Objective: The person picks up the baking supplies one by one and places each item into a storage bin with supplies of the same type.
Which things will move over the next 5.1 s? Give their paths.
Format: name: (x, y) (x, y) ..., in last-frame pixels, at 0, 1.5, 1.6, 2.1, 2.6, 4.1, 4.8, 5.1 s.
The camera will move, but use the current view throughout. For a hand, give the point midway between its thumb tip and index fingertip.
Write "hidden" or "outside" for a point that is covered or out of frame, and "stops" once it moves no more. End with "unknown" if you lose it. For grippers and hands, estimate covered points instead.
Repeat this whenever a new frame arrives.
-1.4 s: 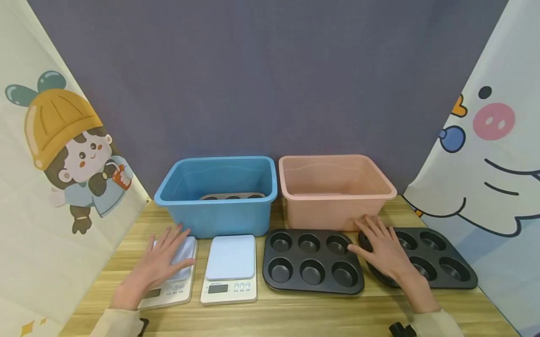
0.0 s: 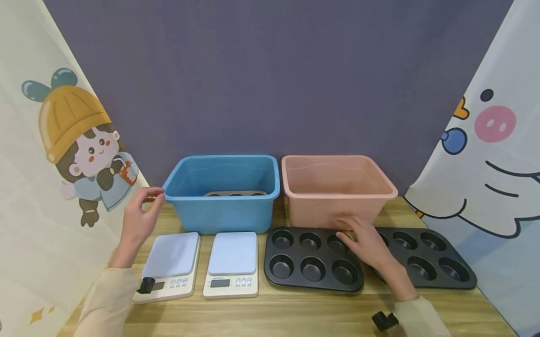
black six-cup muffin pan: (313, 257) (313, 257) (313, 257) (313, 257) (313, 257) (315, 243) (304, 212) (296, 200)
left hand: (162, 193) (166, 180) stops
right hand: (340, 229) (336, 230) (339, 231) (345, 236) (344, 238) (350, 207) (344, 176) (336, 163)

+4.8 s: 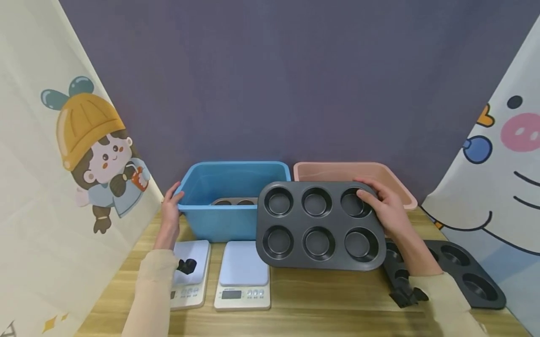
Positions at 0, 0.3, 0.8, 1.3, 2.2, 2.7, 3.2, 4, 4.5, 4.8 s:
black six-cup muffin pan: (319, 224) (311, 210) (295, 192) (277, 175) (245, 160) (243, 162) (243, 178) (243, 194) (247, 196) (246, 203)
right hand: (360, 185) (352, 171) (336, 155) (317, 139) (283, 128) (277, 132) (269, 146) (265, 169) (264, 177) (265, 172)

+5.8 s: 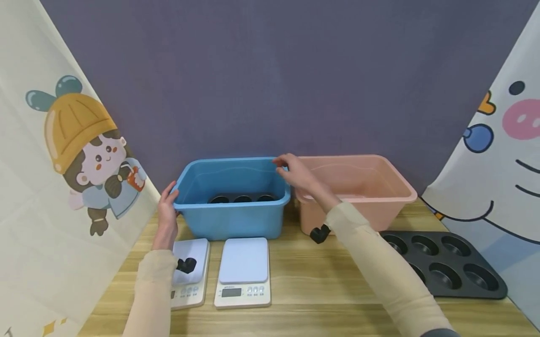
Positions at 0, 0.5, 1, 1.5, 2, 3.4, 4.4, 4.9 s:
right hand: (276, 165) (290, 167) (300, 171) (323, 178) (351, 186) (440, 221) (472, 249) (477, 258)

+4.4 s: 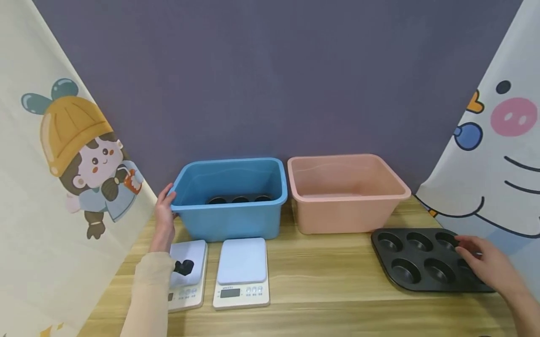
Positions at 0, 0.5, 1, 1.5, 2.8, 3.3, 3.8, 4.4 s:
black six-cup muffin pan: (430, 257) (430, 257) (430, 257) (430, 257) (420, 259) (422, 262) (416, 258) (408, 251)
right hand: (465, 244) (470, 253) (476, 257) (483, 261) (469, 259) (476, 258) unknown

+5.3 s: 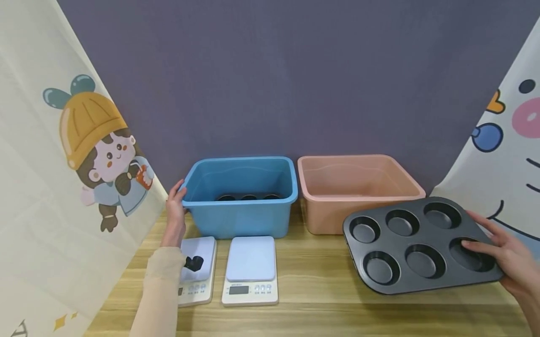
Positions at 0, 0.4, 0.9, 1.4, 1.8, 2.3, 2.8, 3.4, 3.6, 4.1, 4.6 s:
black six-cup muffin pan: (416, 243) (408, 237) (395, 227) (375, 216) (362, 210) (345, 199) (328, 185) (312, 175) (307, 173) (292, 165) (276, 162)
right hand: (472, 225) (463, 220) (448, 209) (428, 200) (415, 194) (394, 182) (374, 170) (359, 160) (353, 158) (338, 150) (320, 146)

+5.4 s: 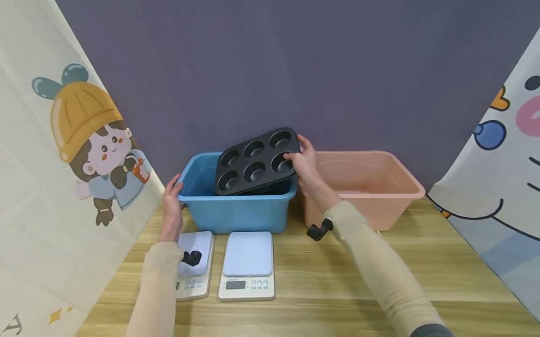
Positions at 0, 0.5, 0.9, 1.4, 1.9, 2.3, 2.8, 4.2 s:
black six-cup muffin pan: (256, 161) (245, 171) (241, 176) (238, 183) (241, 186) (247, 193) stops
right hand: (294, 145) (279, 152) (269, 156) (259, 169) (261, 175) (260, 171) (272, 166) (318, 163)

